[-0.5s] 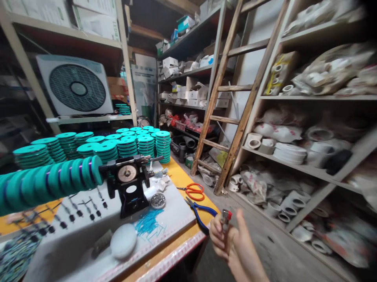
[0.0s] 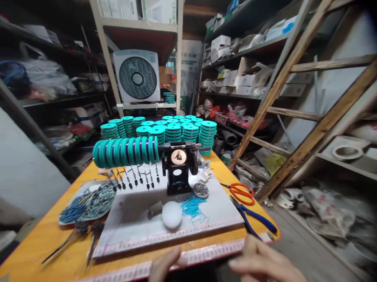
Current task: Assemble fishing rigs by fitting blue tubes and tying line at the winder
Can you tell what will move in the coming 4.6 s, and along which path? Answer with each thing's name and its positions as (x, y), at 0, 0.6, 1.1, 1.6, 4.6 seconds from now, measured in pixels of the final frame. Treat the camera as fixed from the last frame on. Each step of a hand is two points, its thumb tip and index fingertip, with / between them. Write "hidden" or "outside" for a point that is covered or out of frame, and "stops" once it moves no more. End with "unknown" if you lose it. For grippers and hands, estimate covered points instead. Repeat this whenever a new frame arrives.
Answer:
clear lighter with red tip: hidden (240, 186) (222, 177) stops
brownish lighter with red button: (276, 212) (254, 186) (233, 162) (255, 195) outside
small bunch of blue tubes: (191, 208) (191, 208) (196, 204) hidden outside

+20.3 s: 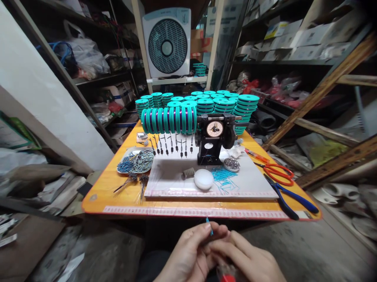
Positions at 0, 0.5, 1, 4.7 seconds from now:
brownish lighter with red button: hidden (208, 276) (249, 246) hidden
small bunch of blue tubes: (209, 226) (208, 226) (212, 236) (234, 256)
left hand: (212, 224)/(217, 227) (209, 220)/(214, 223) (214, 234)/(221, 243) (239, 261)/(239, 268)

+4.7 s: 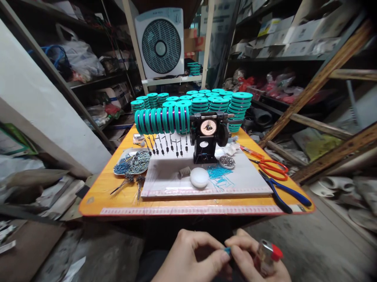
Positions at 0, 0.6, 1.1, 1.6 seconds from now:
brownish lighter with red button: hidden hidden (243, 258) (233, 261)
small bunch of blue tubes: (227, 251) (224, 246) (223, 247) (225, 243)
left hand: (231, 255)/(233, 262) (228, 249)/(228, 261) (209, 249)/(221, 238) (209, 245)/(223, 233)

